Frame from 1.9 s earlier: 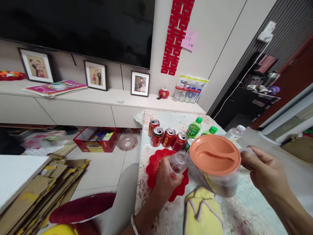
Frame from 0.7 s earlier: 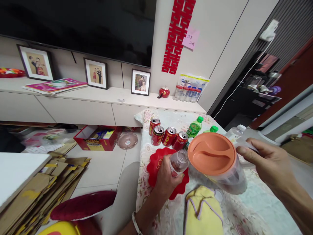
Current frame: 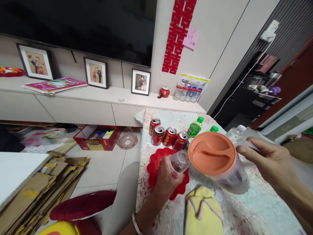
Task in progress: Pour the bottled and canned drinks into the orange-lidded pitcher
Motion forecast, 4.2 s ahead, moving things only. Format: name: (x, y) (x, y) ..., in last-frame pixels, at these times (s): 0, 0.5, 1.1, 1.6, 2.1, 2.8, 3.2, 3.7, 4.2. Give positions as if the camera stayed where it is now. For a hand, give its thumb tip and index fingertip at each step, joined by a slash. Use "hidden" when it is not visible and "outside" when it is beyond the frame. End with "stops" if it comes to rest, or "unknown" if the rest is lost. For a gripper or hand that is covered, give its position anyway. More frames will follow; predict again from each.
right hand: (233, 145)/(250, 158) (233, 144)/(252, 158) (232, 144)/(250, 157) (233, 144)/(249, 156) (231, 144)/(244, 154) (232, 144)/(249, 156) stops

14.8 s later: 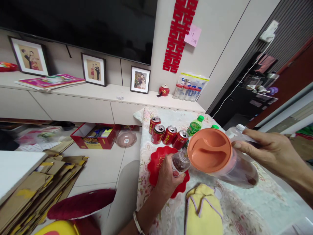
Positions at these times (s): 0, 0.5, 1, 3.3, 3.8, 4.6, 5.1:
clear pitcher with orange lid: hidden hidden (220, 159) (216, 160) (216, 160) (215, 161) (214, 158)

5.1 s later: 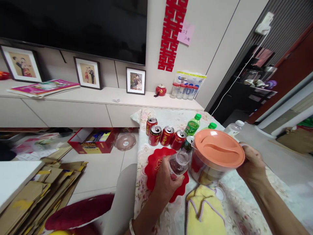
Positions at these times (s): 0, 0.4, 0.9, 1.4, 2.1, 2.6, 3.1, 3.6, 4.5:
clear pitcher with orange lid: (214, 158) (216, 159) (214, 161) (221, 159) (228, 159) stops
yellow cloth with purple trim: (205, 211) (205, 211) (205, 211) (205, 211) (205, 211) (204, 214) (218, 169) (214, 180) (208, 181)
right hand: (240, 145)/(247, 159) (238, 149)/(238, 159) (235, 151)/(235, 160) (239, 147)/(240, 157) (256, 176)/(253, 176) (210, 217)/(197, 208) (200, 177)/(192, 161) (190, 185)/(180, 168) (188, 186)/(179, 176)

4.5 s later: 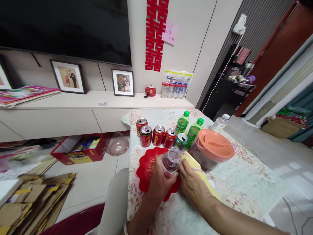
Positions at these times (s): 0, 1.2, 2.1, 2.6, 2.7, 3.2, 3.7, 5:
yellow cloth with purple trim: (200, 175) (186, 210) stops
white bottle cap: hidden hidden (195, 178) (184, 153) (180, 153) (174, 153) stops
right hand: (181, 182)/(172, 174) (207, 186)/(205, 180) (195, 183)/(188, 169) (185, 157)/(178, 143) (182, 157)/(175, 146) (175, 156)/(172, 159) (182, 156)/(170, 156) (179, 157)/(165, 163)

